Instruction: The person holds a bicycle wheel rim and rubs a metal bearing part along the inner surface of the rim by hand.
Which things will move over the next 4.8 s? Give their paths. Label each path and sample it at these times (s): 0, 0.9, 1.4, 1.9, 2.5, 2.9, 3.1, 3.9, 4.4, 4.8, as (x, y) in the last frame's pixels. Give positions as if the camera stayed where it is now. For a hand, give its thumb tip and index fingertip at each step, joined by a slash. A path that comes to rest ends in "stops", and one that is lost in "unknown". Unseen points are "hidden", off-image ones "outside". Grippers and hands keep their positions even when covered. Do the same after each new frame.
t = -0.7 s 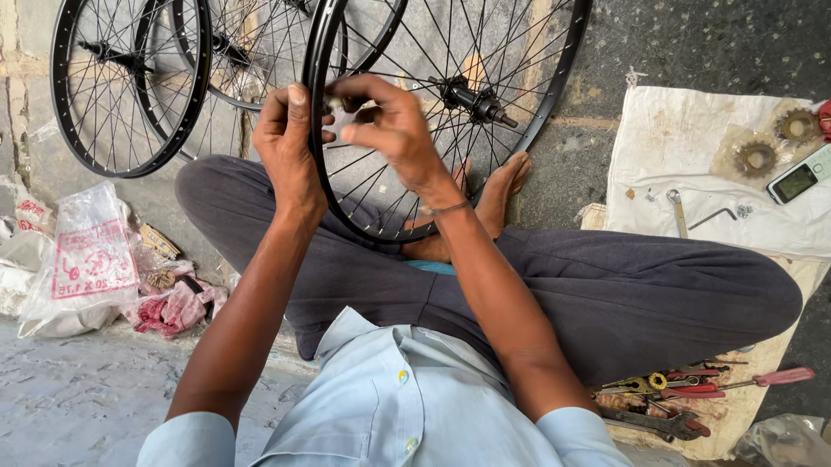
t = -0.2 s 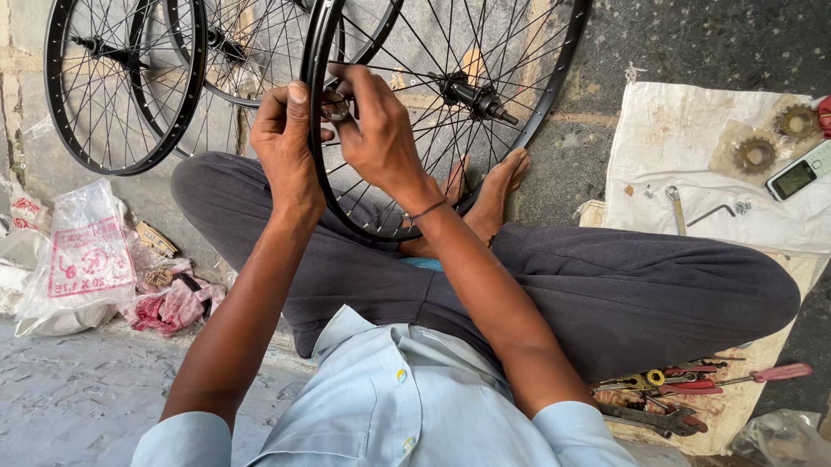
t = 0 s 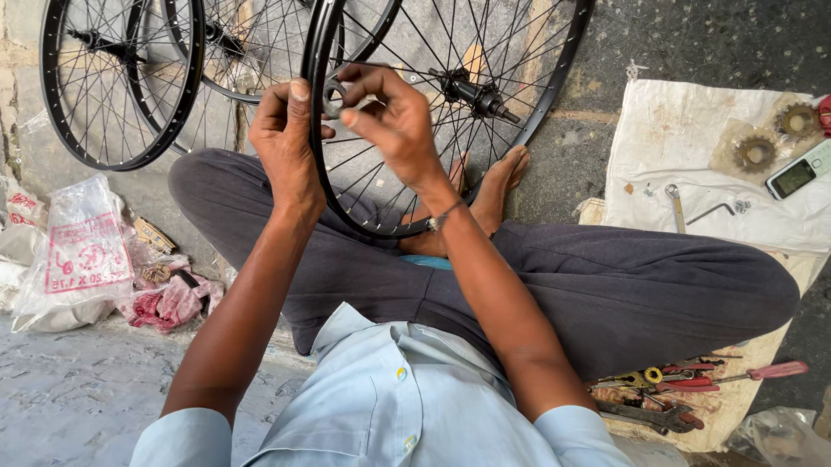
small round metal ring tool: (334, 99) (338, 105) (341, 103) (346, 104) (357, 122) (350, 133) (366, 126) (361, 121) (357, 118) (366, 121)
left hand: (294, 85)/(310, 95) (303, 84)/(318, 101) (307, 85)/(318, 89) (295, 82)/(312, 98) (321, 116)/(335, 133) (317, 112)/(332, 112) (327, 112)/(344, 111) (322, 111)/(341, 117) (321, 107)/(339, 117) (336, 111)/(357, 111)
right hand: (342, 120)/(343, 94) (340, 111)/(335, 72) (348, 114)/(341, 73) (340, 120)/(339, 92) (365, 136)/(359, 105) (365, 149)/(363, 123) (368, 130)/(370, 100) (360, 128)/(359, 106) (365, 135)/(362, 106) (363, 139)/(371, 128)

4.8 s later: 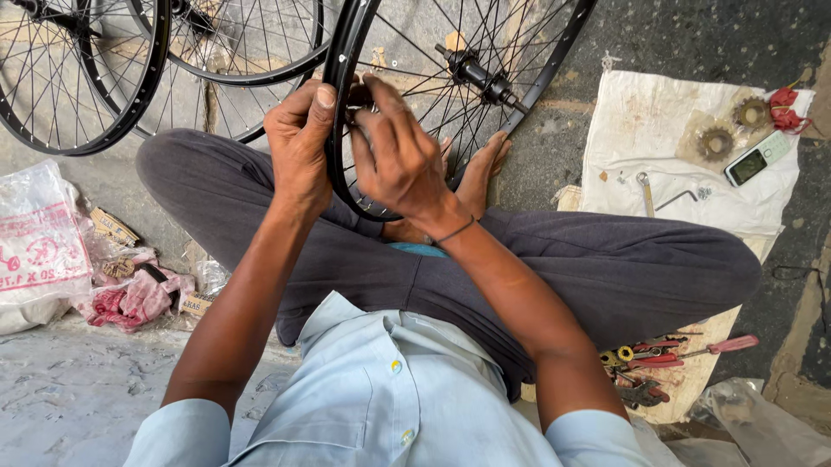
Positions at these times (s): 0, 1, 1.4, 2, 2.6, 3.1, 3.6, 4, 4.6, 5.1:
small round metal ring tool: (358, 104) (354, 110) (342, 117) (336, 100) (347, 116) (343, 101) (351, 103) (349, 102) (342, 104) (352, 104)
left hand: (326, 91)/(346, 92) (306, 108)/(323, 135) (302, 104)/(316, 115) (296, 94)/(320, 100) (310, 103)/(323, 99) (311, 98)/(320, 83) (316, 104)/(328, 101) (318, 101)/(329, 95) (310, 99)/(323, 102) (322, 102)/(336, 92)
right hand: (354, 122)/(364, 112) (345, 126)/(366, 93) (350, 135)/(345, 114) (343, 130)/(349, 91) (347, 119)/(351, 94) (353, 140)/(356, 107) (356, 113)/(358, 75) (352, 116)/(359, 99) (351, 115)/(348, 86) (359, 117)/(364, 95)

